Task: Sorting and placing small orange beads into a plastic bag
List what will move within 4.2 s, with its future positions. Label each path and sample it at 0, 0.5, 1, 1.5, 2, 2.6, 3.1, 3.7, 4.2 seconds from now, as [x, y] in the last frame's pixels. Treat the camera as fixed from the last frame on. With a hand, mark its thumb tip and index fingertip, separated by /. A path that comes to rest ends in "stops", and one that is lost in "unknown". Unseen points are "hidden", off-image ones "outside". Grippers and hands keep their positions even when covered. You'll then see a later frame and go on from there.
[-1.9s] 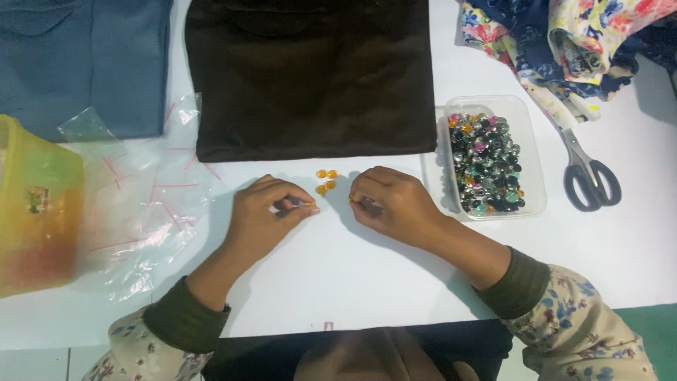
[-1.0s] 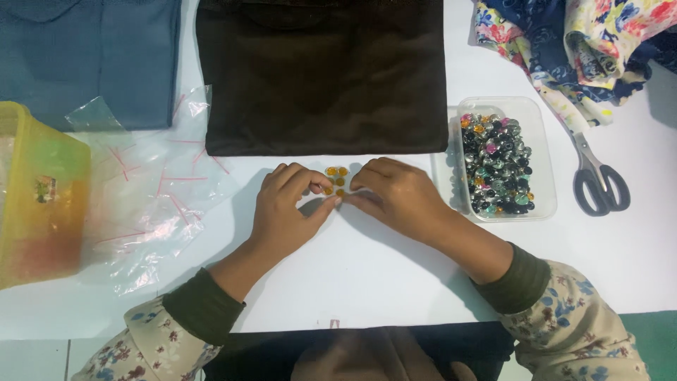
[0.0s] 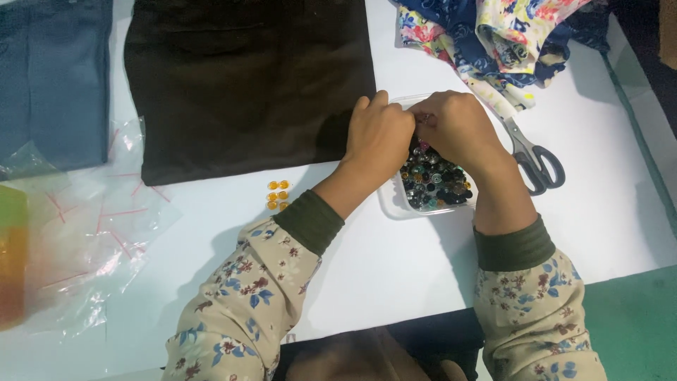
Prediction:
orange bead: hidden hidden hidden hidden hidden [279, 223] [270, 218] [265, 218] [260, 218]
left hand: [401, 134]/[400, 134] [401, 131]/[405, 118] [410, 128]/[415, 116] [376, 122]/[386, 120] [267, 189]/[269, 183] [277, 229]/[274, 215] [271, 222]/[272, 214] [265, 226]/[265, 221] [110, 266]/[99, 246]
right hand: [418, 127]/[411, 117] [419, 140]/[421, 128] [445, 119]/[434, 113] [422, 93]/[418, 82] [324, 181]/[317, 172] [313, 176]/[311, 170] [311, 200]/[303, 189] [281, 222]/[279, 220] [176, 288]/[173, 288]

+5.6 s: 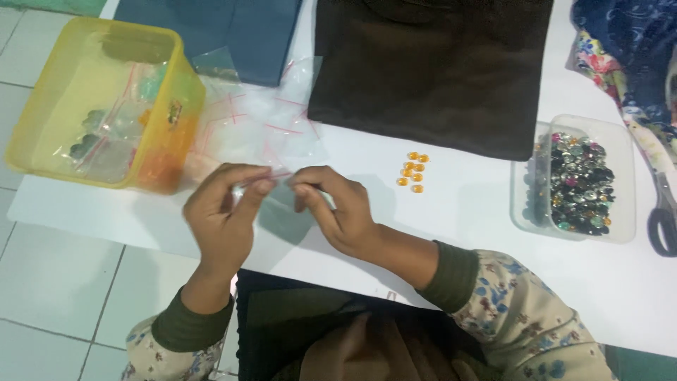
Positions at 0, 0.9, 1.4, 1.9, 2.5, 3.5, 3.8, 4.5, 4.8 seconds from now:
small clear zip bag: [277, 196] [402, 145] [402, 141] [401, 154] [393, 145] [386, 140] [390, 141] [393, 153] [392, 153]
orange bead: [417, 188] [417, 188] [417, 188] [417, 188] [417, 188] [417, 188] [416, 182] [414, 164] [413, 155]
left hand: [270, 177]/[268, 172] [412, 121]/[417, 120] [401, 125]/[397, 135] [407, 138]/[402, 149] [405, 182]/[416, 134] [401, 168]/[405, 126] [403, 168]/[407, 128] [415, 181]/[420, 144] [416, 181]/[420, 143]
right hand: [302, 188]/[290, 186] [422, 133]/[423, 123] [421, 138]/[424, 128] [407, 152]/[408, 158] [406, 159]/[399, 156] [429, 161]/[426, 156] [426, 193]/[421, 188] [423, 157]/[421, 154] [421, 151]/[418, 148]

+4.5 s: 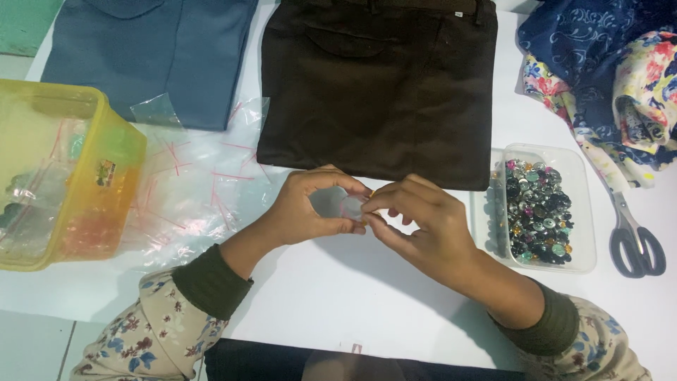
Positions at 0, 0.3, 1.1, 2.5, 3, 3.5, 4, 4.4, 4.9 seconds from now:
small clear zip bag: [338, 204] [338, 204] [338, 200] [337, 202] [334, 184] [332, 188] [334, 189] [340, 196] [339, 195]
left hand: [364, 232]/[366, 192] [364, 232]/[365, 192] [363, 226]/[362, 187] [366, 233]/[367, 192] [356, 207]/[350, 166] [356, 209]/[351, 170] [356, 210]/[352, 173] [364, 218]/[360, 182] [364, 219]/[361, 180]
right hand: [366, 211]/[361, 210] [362, 206]/[357, 205] [389, 233]/[382, 224] [363, 210]/[354, 210] [378, 220]/[364, 215] [369, 221]/[367, 218] [372, 209]/[370, 207] [367, 204]/[364, 205] [377, 193]/[363, 193]

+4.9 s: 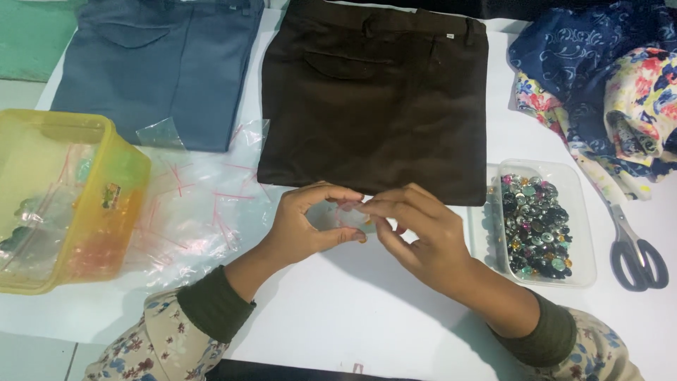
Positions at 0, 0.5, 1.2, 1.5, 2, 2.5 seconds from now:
small clear zip bag: [338, 214] [335, 199] [336, 202] [339, 206] [342, 219] [342, 208]
left hand: [363, 237]/[360, 199] [356, 218]/[347, 180] [359, 221]/[351, 185] [359, 223]/[353, 189] [370, 242]/[366, 203] [365, 228]/[356, 188]
right hand: [375, 212]/[362, 212] [373, 251]/[363, 244] [368, 248]/[366, 240] [370, 228]/[366, 226] [363, 227]/[356, 224] [380, 207]/[377, 205]

